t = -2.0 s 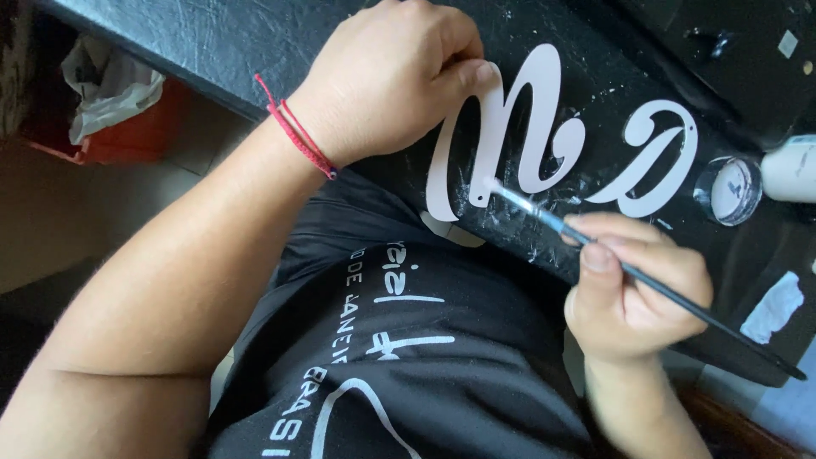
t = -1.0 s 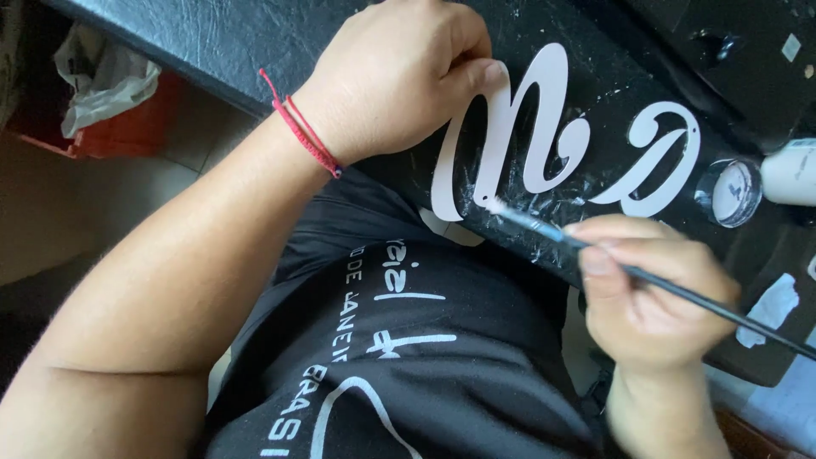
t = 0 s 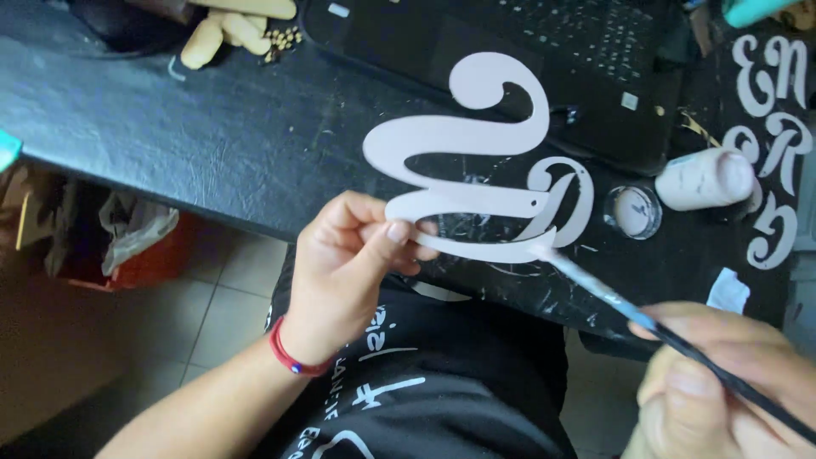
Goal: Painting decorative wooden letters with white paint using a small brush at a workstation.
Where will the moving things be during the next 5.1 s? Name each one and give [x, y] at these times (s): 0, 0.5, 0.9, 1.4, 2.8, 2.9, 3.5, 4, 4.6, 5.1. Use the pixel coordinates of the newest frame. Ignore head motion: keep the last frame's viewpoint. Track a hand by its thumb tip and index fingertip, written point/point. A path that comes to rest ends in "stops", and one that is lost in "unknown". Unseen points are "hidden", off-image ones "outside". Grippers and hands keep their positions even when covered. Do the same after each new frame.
large white wooden letter W: [453, 195] [479, 214] [488, 228] [484, 227] [470, 230] [467, 239] [477, 262] [468, 243] [471, 259] [470, 261]
small paintbrush with black and blue handle: [682, 346] [719, 296] [715, 336] [643, 381] [725, 362] [719, 383] [636, 396] [739, 373] [737, 383] [744, 331]
left hand: [402, 226]/[399, 227] [422, 255]/[413, 254] [437, 275]/[428, 270] [443, 275]/[428, 283] [411, 294]/[403, 296] [406, 300]/[396, 289] [416, 320]/[405, 310] [400, 271]/[391, 275] [404, 283]/[397, 282] [403, 287]/[390, 288]
right hand: [686, 353]/[710, 343] [729, 292]/[748, 290] [689, 313]/[702, 311] [623, 351]/[654, 361] [730, 363]/[738, 359] [751, 411]/[703, 377] [636, 411]/[688, 412] [753, 401]/[795, 395] [743, 398]/[776, 395] [747, 350]/[774, 343]

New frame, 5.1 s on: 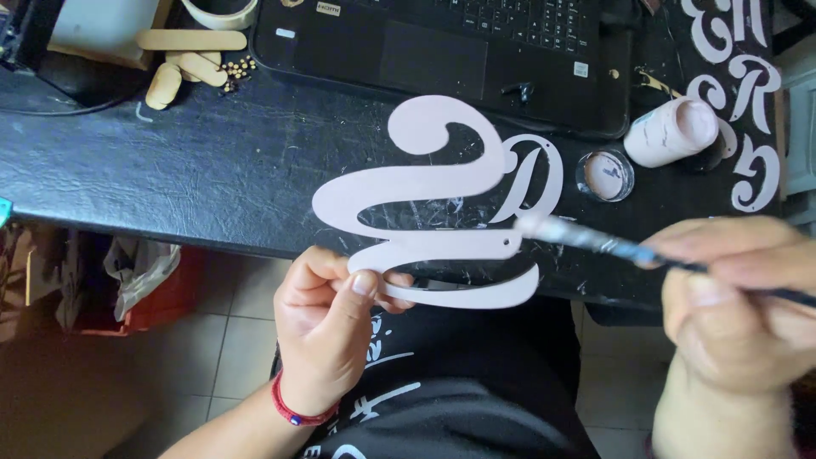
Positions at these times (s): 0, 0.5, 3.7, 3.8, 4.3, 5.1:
large white wooden letter W: [427, 244] [429, 246] [426, 304] [427, 303] [435, 308] [439, 327]
small paintbrush with black and blue handle: [701, 269] [698, 293] hidden [623, 316] [647, 380] [662, 210]
left hand: [365, 277]/[354, 280] [366, 274]/[358, 284] [370, 297]/[368, 306] [371, 296]/[371, 304] [377, 298]/[376, 307] [382, 311]/[376, 318]
right hand: [707, 287]/[730, 276] [717, 317]/[716, 292] unknown

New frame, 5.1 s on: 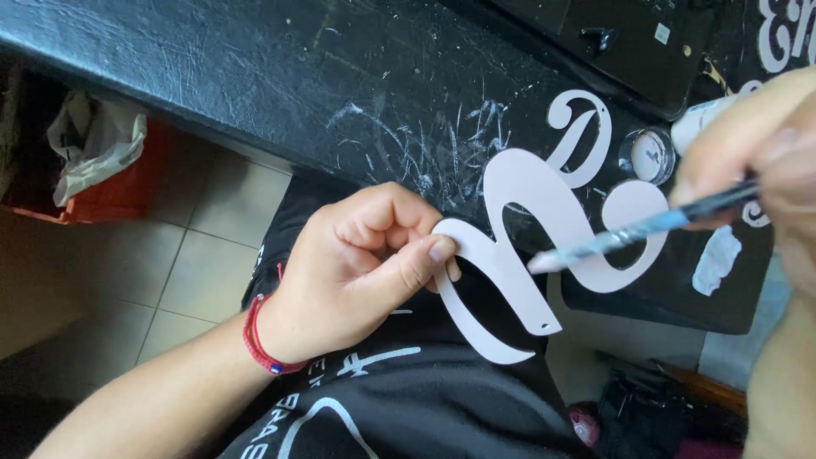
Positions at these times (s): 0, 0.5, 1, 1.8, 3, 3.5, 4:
large white wooden letter W: [514, 274] [510, 281] [500, 275] [501, 281] [500, 282] [493, 258] [449, 178]
small paintbrush with black and blue handle: [714, 204] [700, 151] [716, 141] [742, 126] [677, 141] outside outside
left hand: [448, 244]/[434, 252] [451, 251]/[437, 262] [442, 244]/[431, 254] [447, 250]/[435, 261] [452, 257]/[443, 267] [436, 228]/[429, 237] [392, 193]/[396, 194]
right hand: [694, 176]/[670, 182] [728, 118]/[688, 130] unknown

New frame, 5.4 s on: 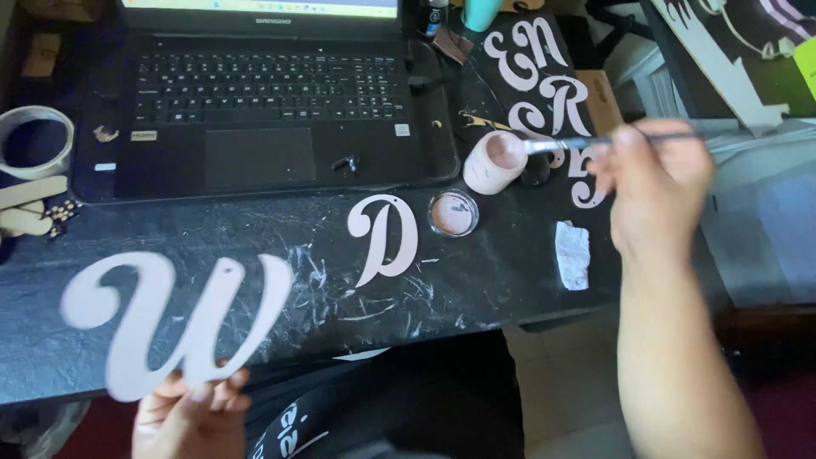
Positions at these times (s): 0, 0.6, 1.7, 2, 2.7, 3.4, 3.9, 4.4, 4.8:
large white wooden letter W: [208, 312] [298, 278] [308, 278] [308, 281] [303, 292] [257, 337] [254, 348] [259, 359] [239, 375]
small paintbrush with black and blue handle: [618, 139] [464, 320] [404, 357] [401, 381] [437, 357] [456, 331] [446, 334] [419, 321] [357, 293]
left hand: [208, 389]/[199, 384] [296, 353]/[299, 350] [301, 364]/[297, 362] [302, 366]/[298, 363] [289, 376]/[286, 370] [270, 427]/[263, 382] [209, 414]/[238, 384] [214, 413]/[252, 397] [194, 426]/[235, 412]
right hand: [617, 133]/[620, 135] [474, 326]/[491, 305] [407, 375]/[443, 348] [405, 396]/[434, 367] [448, 373]/[478, 346] [472, 333]/[467, 325] [462, 335]/[466, 324] [431, 321]/[436, 292] [367, 285]/[369, 273]

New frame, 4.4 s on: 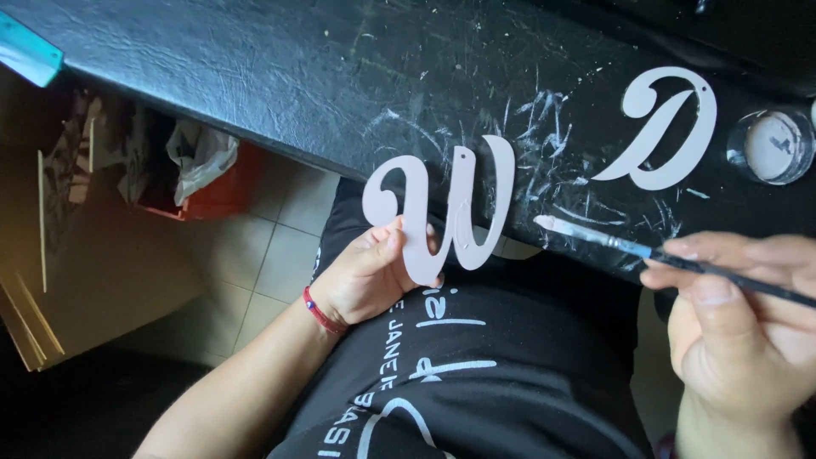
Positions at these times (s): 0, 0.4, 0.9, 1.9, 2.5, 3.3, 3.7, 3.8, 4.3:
large white wooden letter W: [459, 204] [439, 210] [432, 208] [432, 218] [431, 236] [438, 248] [444, 242] [445, 242] [430, 243]
small paintbrush with black and blue handle: [689, 264] [629, 188] [619, 175] [566, 254] [581, 270] [582, 339] [570, 376] [588, 383] [632, 392]
left hand: [398, 234]/[432, 238] [382, 236]/[419, 244] [370, 233]/[405, 242] [364, 256]/[410, 260] [349, 280]/[404, 276] [351, 290]/[406, 286] [353, 284]/[426, 263] [354, 284]/[436, 254] [339, 286]/[400, 286]
right hand: [715, 274]/[750, 242] [654, 185]/[674, 171] [593, 162]/[627, 162] [560, 251]/[604, 242] [610, 266]/[606, 273] [618, 341]/[643, 326] [569, 380]/[598, 379] [612, 396]/[629, 391] [643, 405]/[651, 395]

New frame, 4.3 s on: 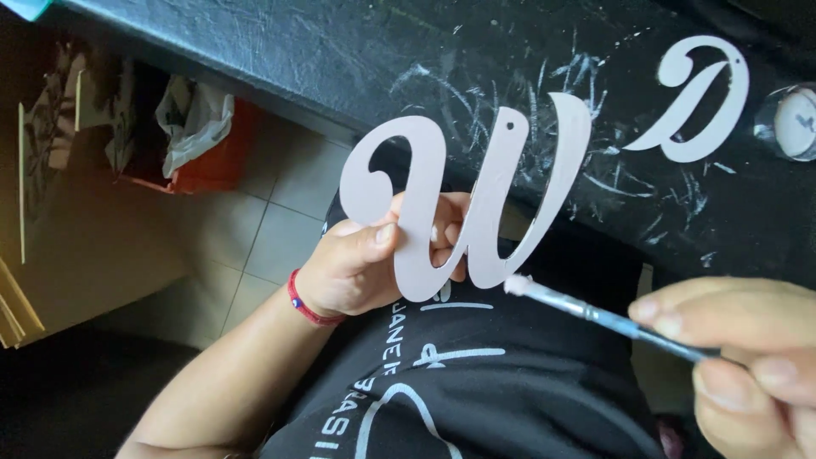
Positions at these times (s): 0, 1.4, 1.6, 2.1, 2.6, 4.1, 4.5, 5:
large white wooden letter W: [488, 194] [495, 196] [495, 195] [489, 192] [486, 188] [490, 222] [477, 229] [476, 194]
small paintbrush with black and blue handle: [689, 353] [742, 311] [755, 316] [666, 334] [756, 376] [779, 260] outside [733, 352]
left hand: [393, 236]/[447, 243] [393, 246]/[451, 250] [393, 246]/[450, 250] [392, 235]/[445, 257] [391, 235]/[449, 246] [385, 261]/[424, 278] [367, 262]/[417, 279] [376, 229]/[420, 258]
right hand: [697, 366]/[714, 355] [773, 322]/outside [808, 336]/outside [639, 344]/[693, 362] [781, 413]/[792, 375] [800, 285]/outside outside [765, 384]/[746, 346]

